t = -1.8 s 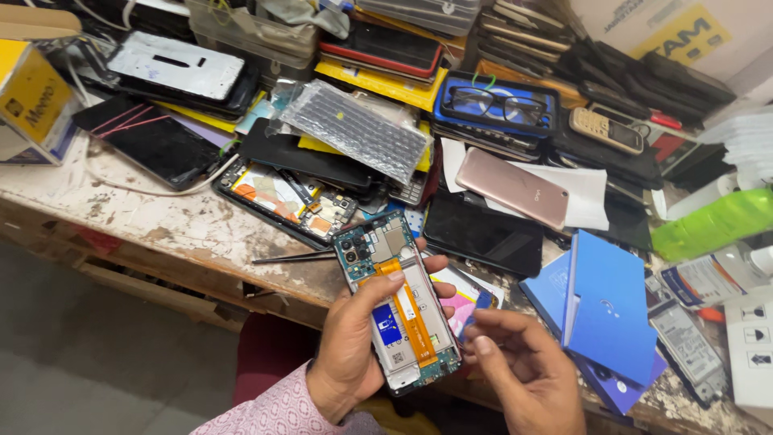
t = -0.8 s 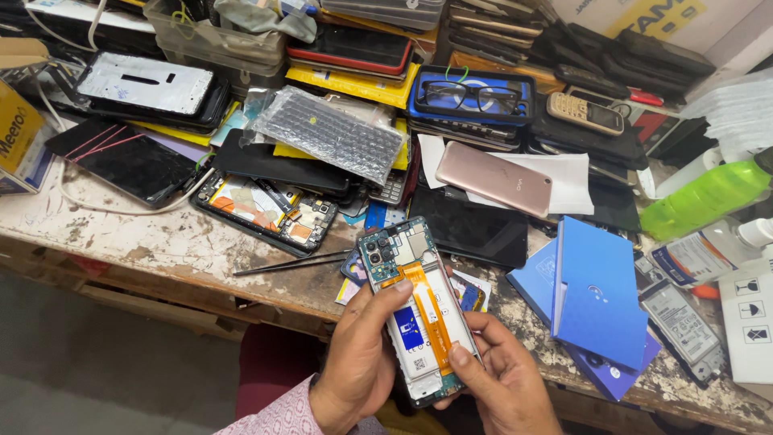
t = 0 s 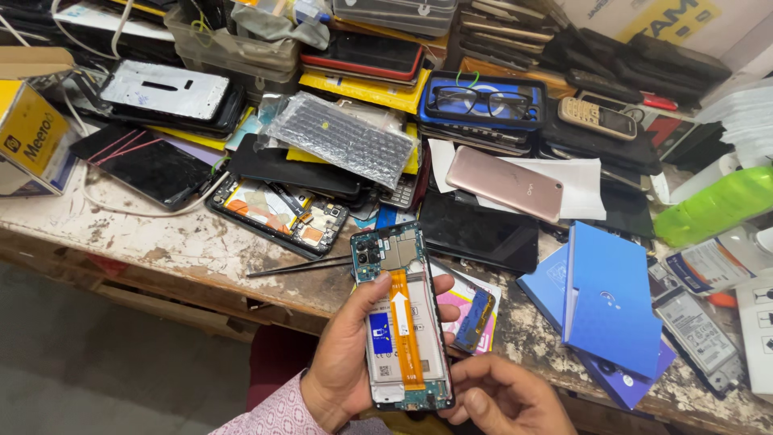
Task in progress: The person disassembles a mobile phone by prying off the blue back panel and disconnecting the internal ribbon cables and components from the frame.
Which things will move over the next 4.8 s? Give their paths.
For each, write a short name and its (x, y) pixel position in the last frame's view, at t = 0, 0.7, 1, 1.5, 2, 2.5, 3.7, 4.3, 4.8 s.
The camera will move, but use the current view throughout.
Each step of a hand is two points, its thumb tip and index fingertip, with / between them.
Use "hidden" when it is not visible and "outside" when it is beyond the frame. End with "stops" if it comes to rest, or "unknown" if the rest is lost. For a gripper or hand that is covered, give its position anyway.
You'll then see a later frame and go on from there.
phone frame with battery: (402, 317) (416, 347) (429, 367) (429, 378) (434, 390) (433, 390) (422, 394) stops
green motherboard with cameras: (388, 250) (414, 283) (434, 304) (437, 320) (443, 335) (448, 334) (457, 339) (472, 346) (439, 334)
orange ribbon cable with small board: (406, 332) (425, 362) (437, 384) (436, 396) (436, 407) (439, 407) (439, 409) (442, 415) (435, 409)
left hand: (383, 276)/(445, 282) (414, 307)/(455, 308) (430, 329)/(465, 325) (434, 350)/(461, 345) (444, 371)/(467, 354) (446, 367)/(469, 354) (387, 323)/(461, 341) (398, 325)/(464, 349) (423, 344)/(460, 352)
right hand: (469, 393)/(454, 378) (498, 349)/(498, 328) (475, 328)/(477, 284) (470, 341)/(473, 308) (471, 355)/(481, 320) (481, 341)/(481, 317) (498, 340)/(495, 326) (515, 352)/(516, 339) (478, 329)/(480, 316)

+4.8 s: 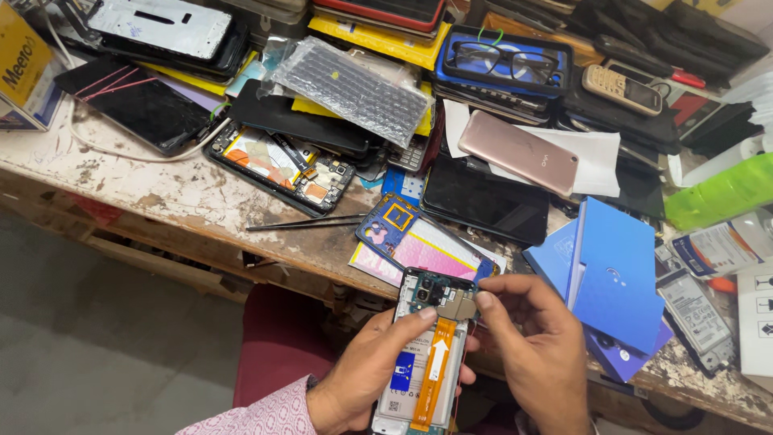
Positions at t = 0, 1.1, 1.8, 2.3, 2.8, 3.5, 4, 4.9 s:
phone frame with battery: (423, 360) (425, 361) (424, 362) (428, 359) (428, 363) (426, 373) (424, 364) (404, 319)
green motherboard with cameras: (443, 300) (446, 299) (447, 300) (447, 300) (451, 303) (446, 309) (440, 307) (406, 253)
orange ribbon cable with small board: (435, 372) (434, 370) (434, 370) (423, 374) (425, 381) (430, 392) (428, 383) (413, 330)
left hand: (427, 309)/(463, 319) (421, 316)/(446, 325) (423, 317)/(447, 322) (422, 314)/(456, 323) (427, 322)/(464, 325) (441, 362)/(461, 337) (441, 353)/(460, 330) (419, 292)/(439, 271)
right hand: (484, 297)/(486, 285) (453, 334)/(462, 325) (452, 333)/(464, 324) (467, 323)/(489, 303) (477, 316)/(487, 290) (482, 308)/(482, 298) (478, 302)/(475, 291) (490, 321)/(499, 304)

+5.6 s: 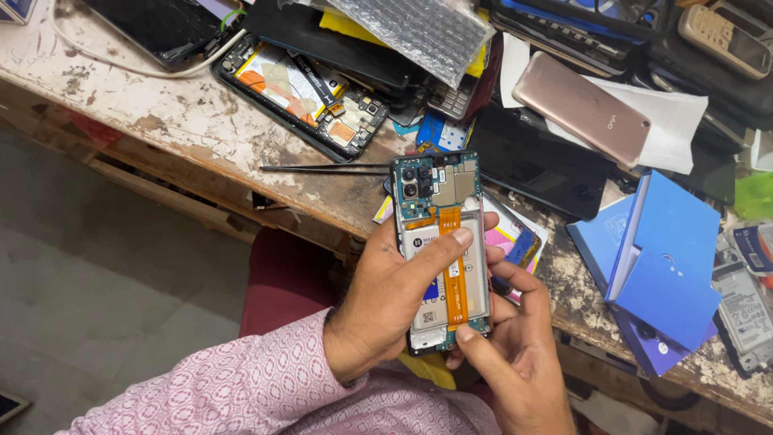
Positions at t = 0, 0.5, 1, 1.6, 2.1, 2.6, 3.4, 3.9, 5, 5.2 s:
phone frame with battery: (442, 254) (434, 247) (428, 233) (423, 230) (420, 234) (422, 236) (423, 284) (429, 296) (426, 292) (451, 297)
green motherboard with cameras: (437, 184) (426, 176) (413, 159) (399, 154) (398, 159) (399, 164) (413, 205) (430, 219) (414, 225) (461, 244)
orange ribbon cable with small board: (454, 273) (447, 264) (441, 249) (437, 245) (440, 247) (443, 248) (457, 296) (485, 312) (475, 252) (505, 254)
left hand: (459, 234)/(473, 205) (449, 223)/(473, 203) (440, 205)/(465, 185) (438, 199)/(456, 173) (439, 206)/(456, 178) (439, 210)/(451, 179) (371, 216)/(455, 222) (401, 229)/(461, 233) (395, 239)/(421, 238) (423, 251)/(449, 253)
right hand: (463, 330)/(495, 262) (458, 321)/(489, 258) (471, 327)/(493, 261) (467, 314)/(493, 271) (485, 280)/(490, 271) (498, 281)/(500, 276) (509, 330)/(496, 265) (546, 337)/(535, 267) (490, 295)/(506, 244) (515, 276)/(520, 242)

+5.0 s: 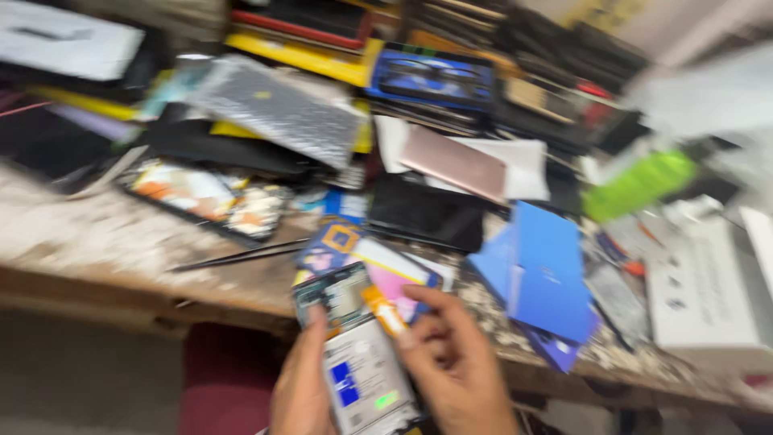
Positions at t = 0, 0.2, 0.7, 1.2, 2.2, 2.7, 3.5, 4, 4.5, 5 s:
phone frame with battery: (356, 360) (381, 359) (411, 350) (421, 353) (387, 342) (384, 344) (377, 347) (394, 359) (372, 360) (386, 346)
green motherboard with cameras: (335, 300) (381, 305) (410, 286) (433, 294) (629, 261) (629, 262) (633, 260) (612, 258) (581, 260) (581, 260)
orange ribbon cable with small board: (385, 312) (419, 304) (434, 290) (451, 306) (662, 262) (650, 291) (649, 275) (618, 304) (590, 305) (590, 305)
left hand: (317, 317)/(344, 310) (346, 322)/(372, 318) (379, 295)/(415, 286) (389, 300)/(420, 290) (336, 290)/(403, 285) (335, 296)/(396, 286) (331, 299)/(391, 292) (346, 302)/(415, 306) (349, 310)/(402, 312) (391, 329)/(417, 300)
right hand: (404, 347)/(410, 299) (415, 324)/(417, 294) (434, 313)/(438, 271) (450, 306)/(461, 274) (638, 268)/(645, 257) (614, 278)/(633, 249) (627, 271)/(635, 249) (635, 263)/(638, 251) (615, 267)/(614, 260) (459, 374)/(447, 351)

